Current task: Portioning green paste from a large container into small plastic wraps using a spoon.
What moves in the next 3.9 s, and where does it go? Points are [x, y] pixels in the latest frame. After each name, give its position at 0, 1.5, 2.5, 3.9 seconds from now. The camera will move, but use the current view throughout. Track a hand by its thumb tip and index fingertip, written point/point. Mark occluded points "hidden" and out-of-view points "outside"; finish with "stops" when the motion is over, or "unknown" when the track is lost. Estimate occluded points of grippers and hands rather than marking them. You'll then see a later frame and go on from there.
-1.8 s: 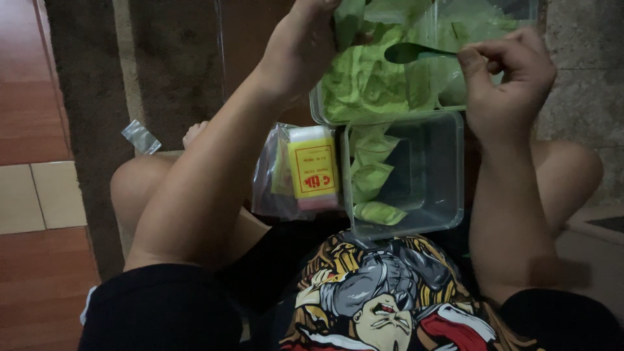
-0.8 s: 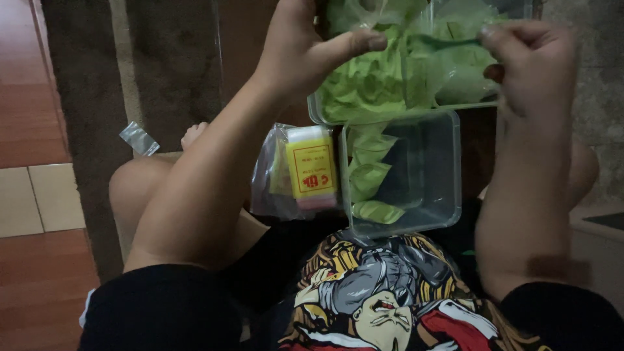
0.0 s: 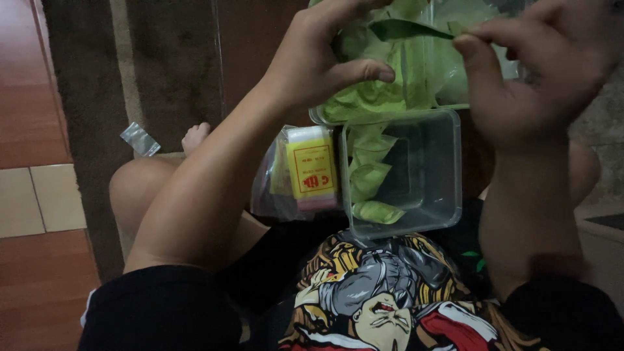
green plastic spoon: [417, 29] [427, 21] [427, 45] [406, 35]
small clear plastic bag: [363, 34] [367, 32] [345, 15] [361, 40]
left hand: [393, 76]/[387, 4] [382, 60]/[377, 1] [368, 38]/outside [383, 66]/[375, 10]
right hand: [451, 29]/[475, 32] [470, 4]/[472, 24] [461, 26]/[468, 37] [444, 28]/[464, 36]

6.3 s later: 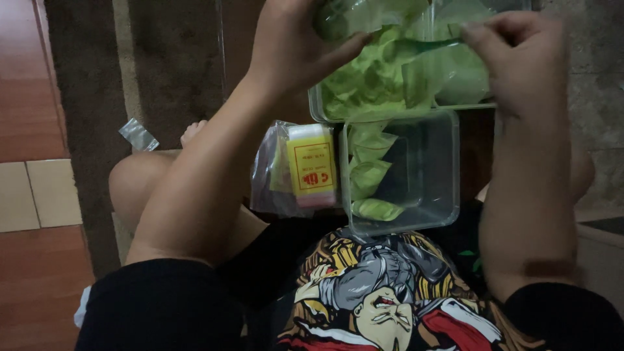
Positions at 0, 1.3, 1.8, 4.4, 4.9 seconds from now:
green plastic spoon: [429, 45] [408, 72] [472, 15] [405, 62] [447, 30]
small clear plastic bag: [346, 18] [362, 22] [371, 31] hidden [356, 29]
left hand: [366, 39]/outside [370, 50]/[355, 9] [380, 59]/[365, 10] unknown
right hand: [465, 27]/[472, 32] [430, 54]/[440, 59] [512, 1]/outside [419, 44]/[430, 52] [489, 13]/outside

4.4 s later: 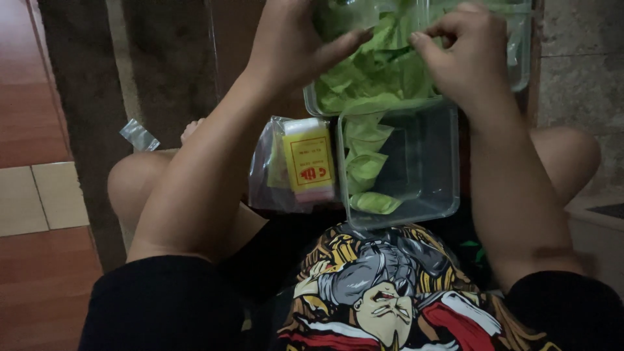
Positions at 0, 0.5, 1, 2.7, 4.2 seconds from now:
green plastic spoon: [402, 51] [444, 15] [404, 17] [415, 6] outside
right hand: [416, 32]/[428, 40] outside outside/[430, 10] outside/[441, 9] outside

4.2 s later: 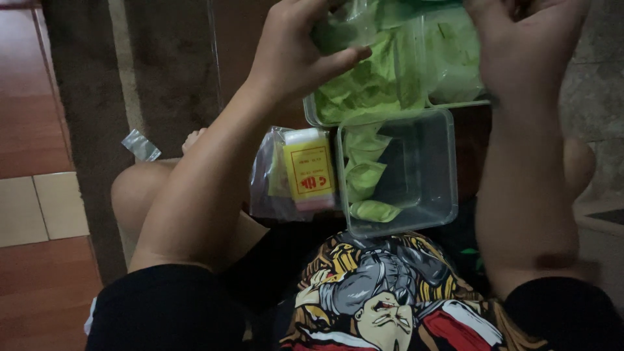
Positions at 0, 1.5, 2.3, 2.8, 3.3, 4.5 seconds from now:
green plastic spoon: [441, 2] [461, 6] [417, 80] [414, 81] hidden hidden
small clear plastic bag: [346, 25] [345, 29] [360, 7] [342, 10] [412, 55] [452, 106]
left hand: [368, 51]/[347, 13] [365, 55]/[350, 5] [359, 22]/[319, 21] [353, 46]/outside [437, 117]/[394, 10] [454, 109]/[443, 36]
right hand: outside outside/[517, 25] [429, 75]/[444, 70] [426, 82]/[428, 66] [394, 113]/[418, 108] [426, 135]/[426, 111]

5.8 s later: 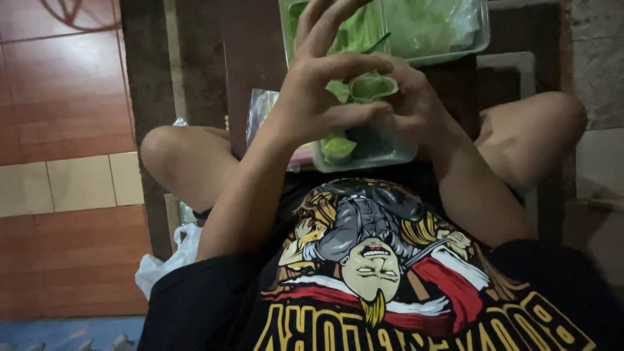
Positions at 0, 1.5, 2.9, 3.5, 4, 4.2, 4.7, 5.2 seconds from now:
small clear plastic bag: [373, 89] [374, 76] [370, 117] [373, 118] [372, 118] [371, 116] [375, 112] [356, 97]
left hand: [393, 103]/[391, 65] [365, 81]/[359, 100] [390, 118]/[380, 97] [386, 115]/[374, 102] [387, 108]/[379, 95] [372, 109]/[378, 88] [386, 123]/[385, 76] [373, 97]/[365, 71]
right hand: [369, 106]/[351, 80] [359, 97]/[363, 50] [363, 129]/[349, 84] [347, 115]/[345, 81] [350, 106]/[345, 87] [355, 105]/[355, 69] [357, 101]/[358, 89] [358, 98]/[352, 72]

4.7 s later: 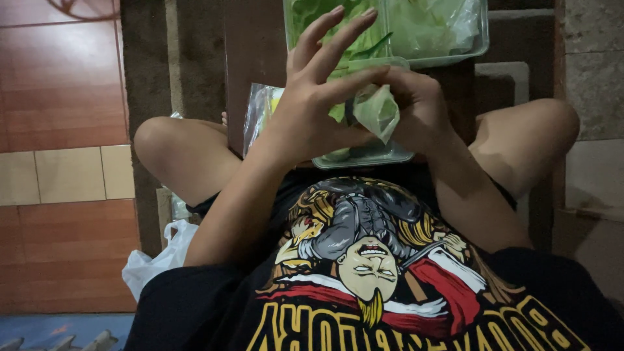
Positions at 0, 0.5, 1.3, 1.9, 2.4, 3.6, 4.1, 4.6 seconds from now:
green plastic spoon: [375, 47] [375, 47] [375, 47] [403, 44] [367, 28] outside outside [357, 32]
small clear plastic bag: [376, 111] [358, 94] outside outside outside outside outside hidden
left hand: [387, 122]/[388, 74] [375, 95]/[369, 69] outside [304, 2]/outside [314, 18]/outside [331, 15]/outside [334, 15]/outside unknown
right hand: [359, 100]/[360, 87] [360, 97]/[355, 70] [455, 83]/[480, 47] [412, 47]/[415, 28] [374, 33]/[374, 26] outside outside [368, 17]/[373, 12]

